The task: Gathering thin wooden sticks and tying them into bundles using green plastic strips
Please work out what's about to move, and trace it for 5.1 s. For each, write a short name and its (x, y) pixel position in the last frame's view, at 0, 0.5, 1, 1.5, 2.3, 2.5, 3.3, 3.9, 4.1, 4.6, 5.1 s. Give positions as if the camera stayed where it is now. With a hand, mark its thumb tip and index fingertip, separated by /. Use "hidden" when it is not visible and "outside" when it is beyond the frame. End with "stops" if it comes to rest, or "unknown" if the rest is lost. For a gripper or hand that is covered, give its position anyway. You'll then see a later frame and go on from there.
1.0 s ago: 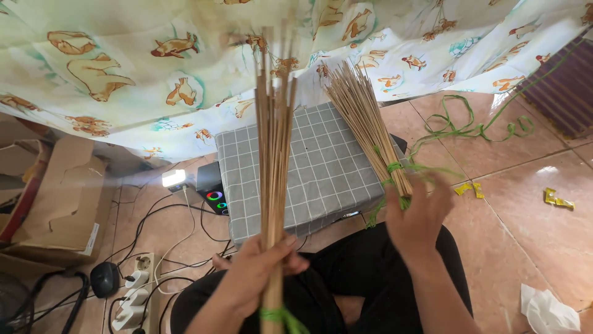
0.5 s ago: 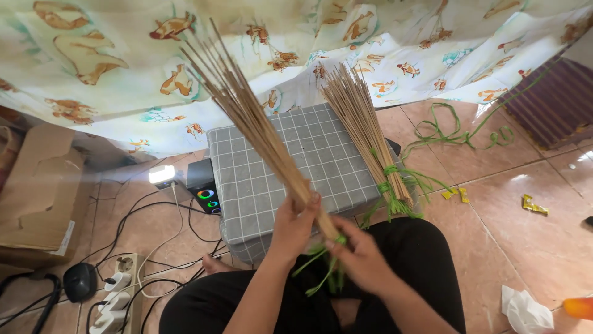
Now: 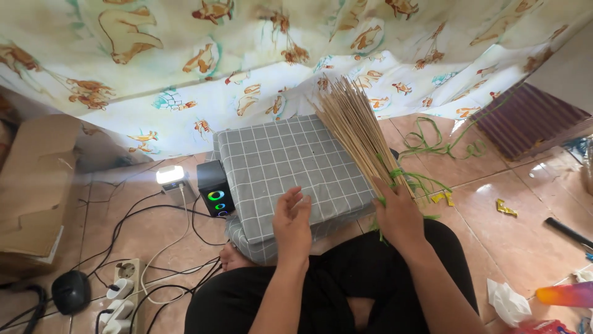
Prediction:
bundle of thin wooden sticks: (357, 144) (348, 135) (353, 139) stops
bundle of thin wooden sticks: hidden hidden (380, 134) (380, 134) (380, 134) (378, 131) (401, 148) (270, 171) (210, 159) (231, 157) (217, 154)
green plastic strip: hidden hidden hidden hidden hidden hidden (440, 188) (353, 237) (313, 215) (308, 216) (304, 212)
left hand: (308, 196)/(300, 188) (347, 212)/(347, 204) (347, 199)/(335, 187) (319, 189)/(317, 185) (312, 190)/(314, 189) (314, 190)/(316, 189) (314, 194)/(312, 190) (326, 195)/(331, 181) (285, 173)/(285, 177) (285, 176)/(281, 169) (272, 174)/(267, 176)
right hand: (379, 200)/(376, 180) (367, 187)/(366, 169) (350, 212)/(347, 189) (325, 206)/(319, 191) (395, 163)/(400, 156) (389, 163)/(402, 148) (429, 199)/(437, 153) (358, 221)/(339, 199) (324, 225)/(315, 194) (324, 220)/(313, 208) (316, 238)/(313, 236)

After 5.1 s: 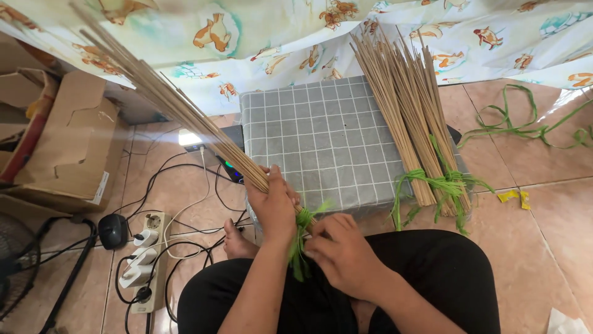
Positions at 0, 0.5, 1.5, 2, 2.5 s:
bundle of thin wooden sticks: (216, 141) (255, 149) (219, 151) (218, 154) (164, 170)
green plastic strip: (304, 221) (330, 222) (319, 223) (326, 218) (376, 190)
left hand: (274, 170)/(269, 171) (300, 181)/(293, 169) (269, 163)/(262, 159) (274, 167)/(279, 169) (191, 165)/(211, 181)
right hand: (312, 254)/(308, 252) (339, 224)/(338, 206) outside (316, 233)/(317, 203) (360, 188)/(365, 182)

